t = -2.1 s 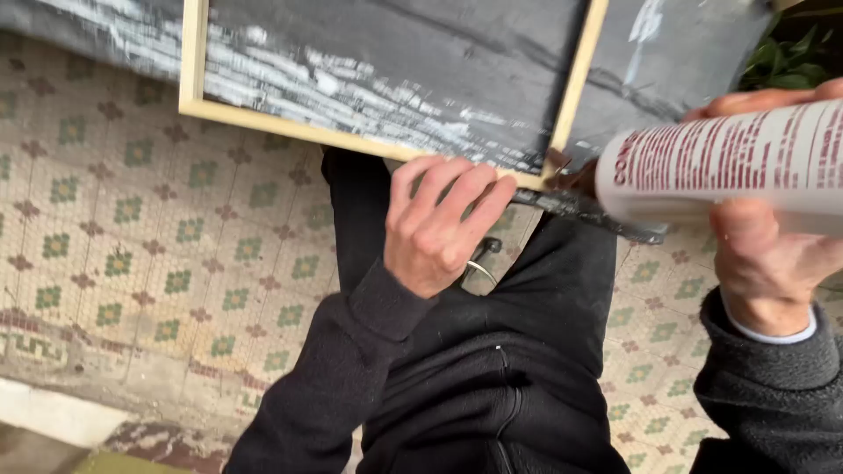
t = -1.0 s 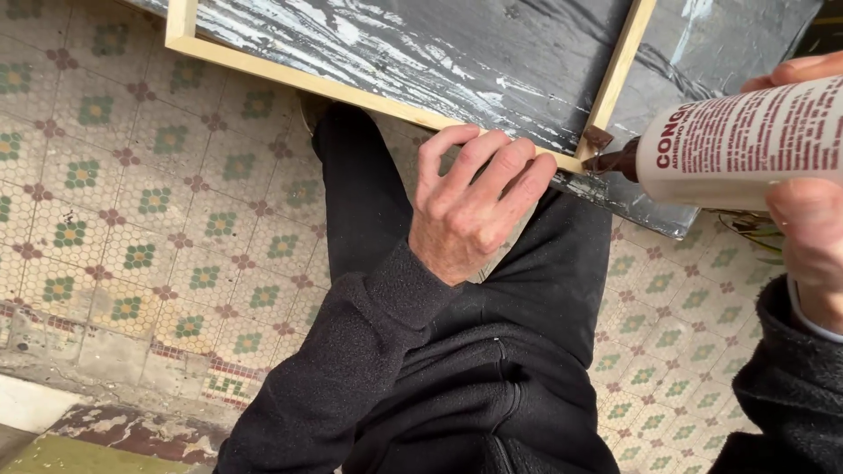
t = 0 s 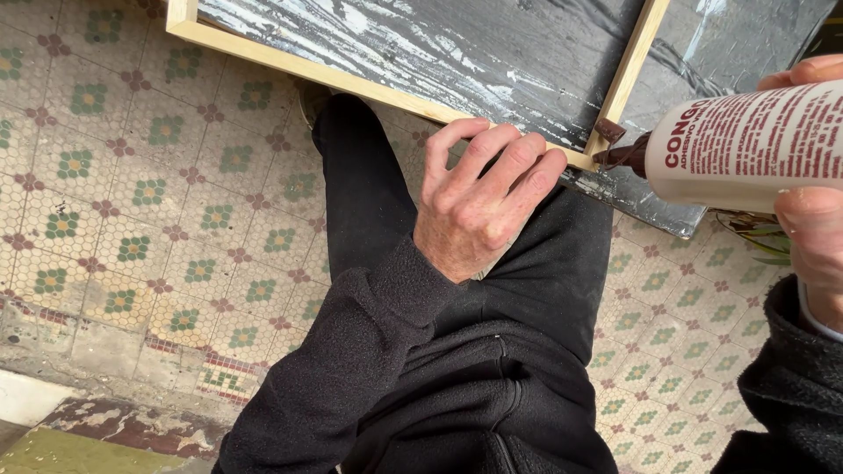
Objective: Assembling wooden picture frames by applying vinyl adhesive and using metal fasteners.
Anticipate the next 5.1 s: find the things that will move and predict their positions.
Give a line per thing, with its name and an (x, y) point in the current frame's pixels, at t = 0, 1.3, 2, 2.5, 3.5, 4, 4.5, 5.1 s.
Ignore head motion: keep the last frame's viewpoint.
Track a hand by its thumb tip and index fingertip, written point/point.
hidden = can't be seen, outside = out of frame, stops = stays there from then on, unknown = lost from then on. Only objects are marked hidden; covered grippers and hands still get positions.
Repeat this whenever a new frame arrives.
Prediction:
light wooden picture frame: (415, 55) (418, 63) (418, 62) (417, 61) outside outside outside outside
left hand: (545, 170)/(556, 153) (542, 169)/(555, 153) (543, 170)/(557, 152) (537, 167)/(558, 150) (546, 180)/(567, 160) (558, 187)/(577, 169) (559, 175)/(579, 158) (558, 166)/(584, 146)
right hand: (770, 189)/(799, 85) (738, 194)/(777, 94) (739, 197)/(776, 101) (741, 190)/(778, 97) unknown

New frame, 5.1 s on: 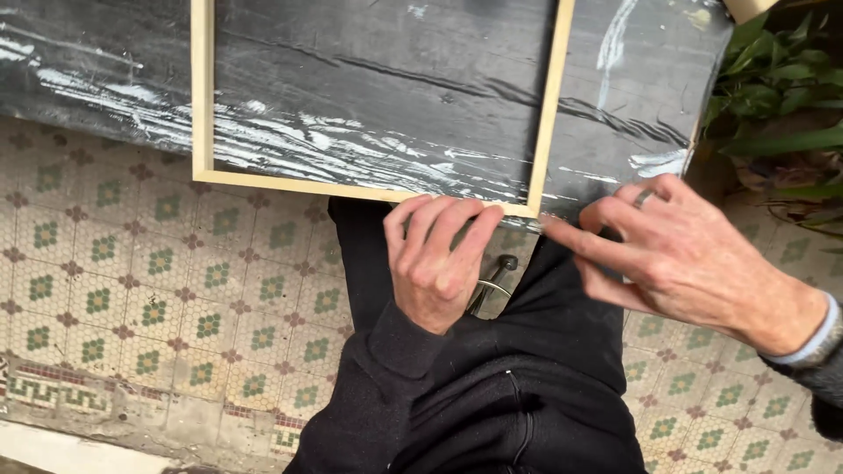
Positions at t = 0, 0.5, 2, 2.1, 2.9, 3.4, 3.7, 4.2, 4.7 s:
light wooden picture frame: (379, 86) (404, 80) (366, 54) (363, 103) (359, 168) (361, 174) stops
white glue bottle with brown nozzle: hidden outside outside (709, 40) (606, 145) (592, 150) (594, 150) stops
left hand: (484, 223)/(495, 206) (560, 119)/(538, 87) (434, 230)/(435, 184) (437, 232)/(438, 188) (459, 210)/(445, 194) stops
right hand: (589, 268)/(550, 220) (676, 293)/(660, 238) outside outside (684, 200)/(616, 117) (640, 170)/(597, 110) (638, 165)/(601, 116) (628, 158)/(601, 99) (622, 173)/(606, 113)

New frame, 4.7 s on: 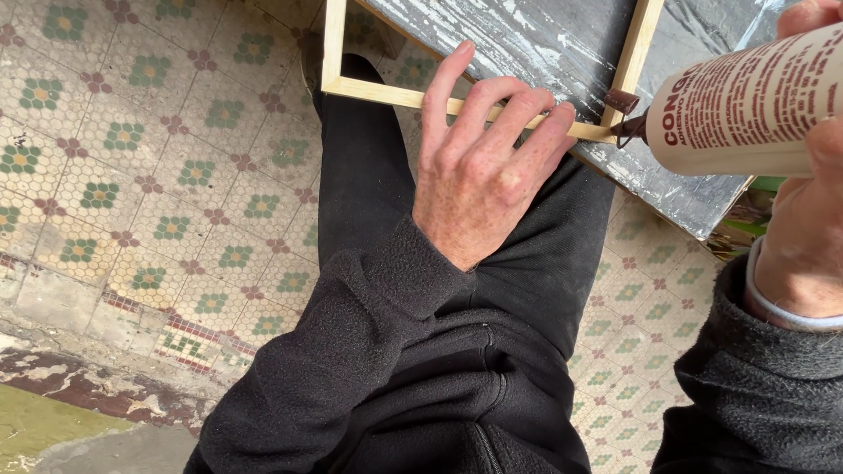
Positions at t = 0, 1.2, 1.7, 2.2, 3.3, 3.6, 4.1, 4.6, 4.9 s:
light wooden picture frame: (487, 47) (496, 19) outside outside outside outside outside outside outside
white glue bottle with brown nozzle: (740, 108) hidden hidden hidden outside stops
left hand: (562, 132)/(568, 107) (556, 149)/(558, 121) (564, 163)/(567, 134) (563, 167)/(570, 138) (603, 98)/(565, 49) outside (418, 176)/(455, 136) (472, 127)/(508, 96) (542, 144)/(566, 119)

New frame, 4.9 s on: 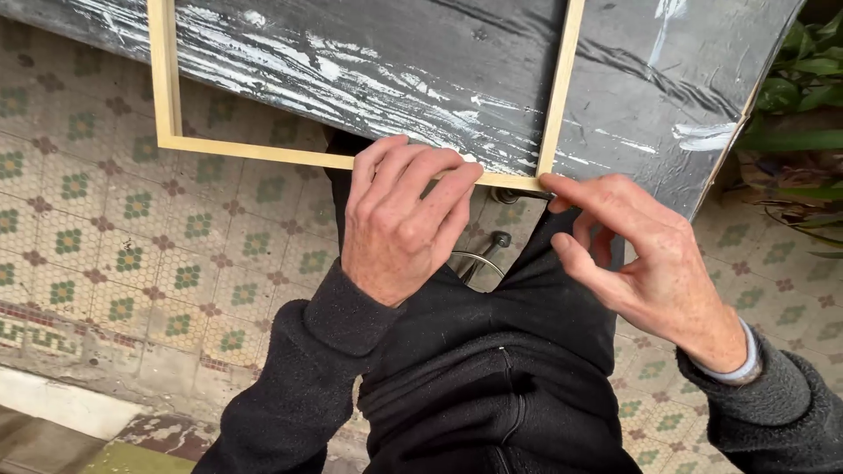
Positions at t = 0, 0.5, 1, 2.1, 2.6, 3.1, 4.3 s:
light wooden picture frame: (362, 72) (353, 75) (355, 71) (381, 69) (379, 60) (375, 88) (379, 86)
left hand: (463, 188)/(470, 164) (461, 184)/(467, 161) (463, 184)/(469, 162) (521, 188)/(523, 141) (423, 227)/(439, 185) (459, 210)/(463, 177) (461, 209)/(467, 177)
right hand: (561, 242)/(547, 179) (569, 225)/(539, 176) (573, 232)/(568, 185) (734, 304)/(670, 208) (584, 281)/(568, 216) (532, 239)/(515, 185) (525, 251)/(506, 204)

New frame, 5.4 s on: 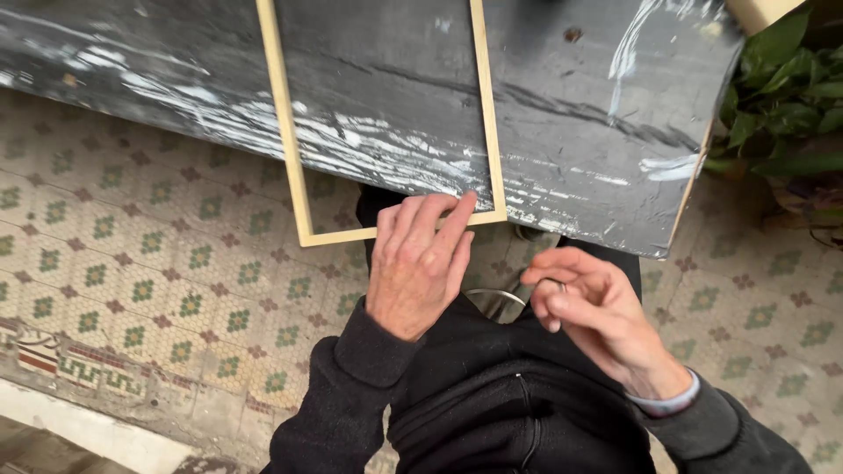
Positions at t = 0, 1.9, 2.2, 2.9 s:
light wooden picture frame: (382, 105) (294, 352) (308, 354) (248, 400)
left hand: (465, 236)/(470, 195) (409, 350)/(374, 346) (384, 368)/(346, 342) (324, 376)/(314, 319)

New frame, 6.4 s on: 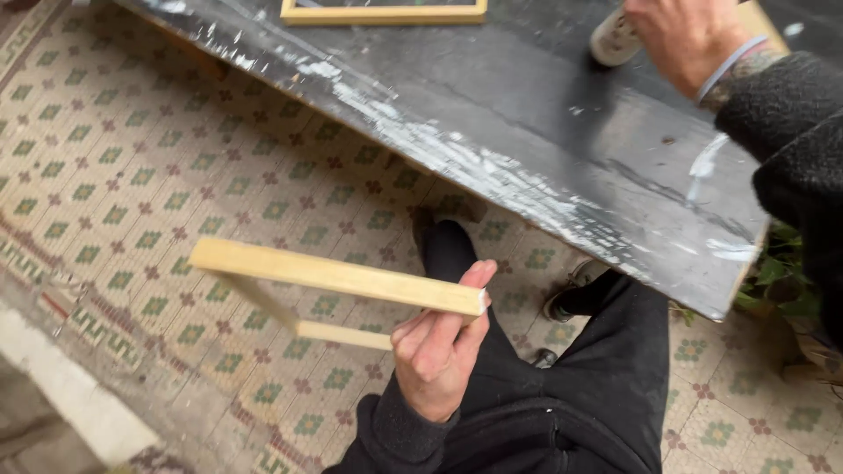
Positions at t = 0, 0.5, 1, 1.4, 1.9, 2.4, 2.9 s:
light wooden picture frame: (342, 292) (380, 269) (409, 244) (409, 245) (422, 251) (394, 258) (359, 273)
white glue bottle with brown nozzle: (616, 37) (593, 51) stops
left hand: (478, 292)/(477, 263) (478, 286)/(478, 254) (505, 304)/(503, 277) (512, 301)/(513, 271) (526, 326)/(534, 287) (517, 321)/(523, 289) (510, 305)/(512, 276)

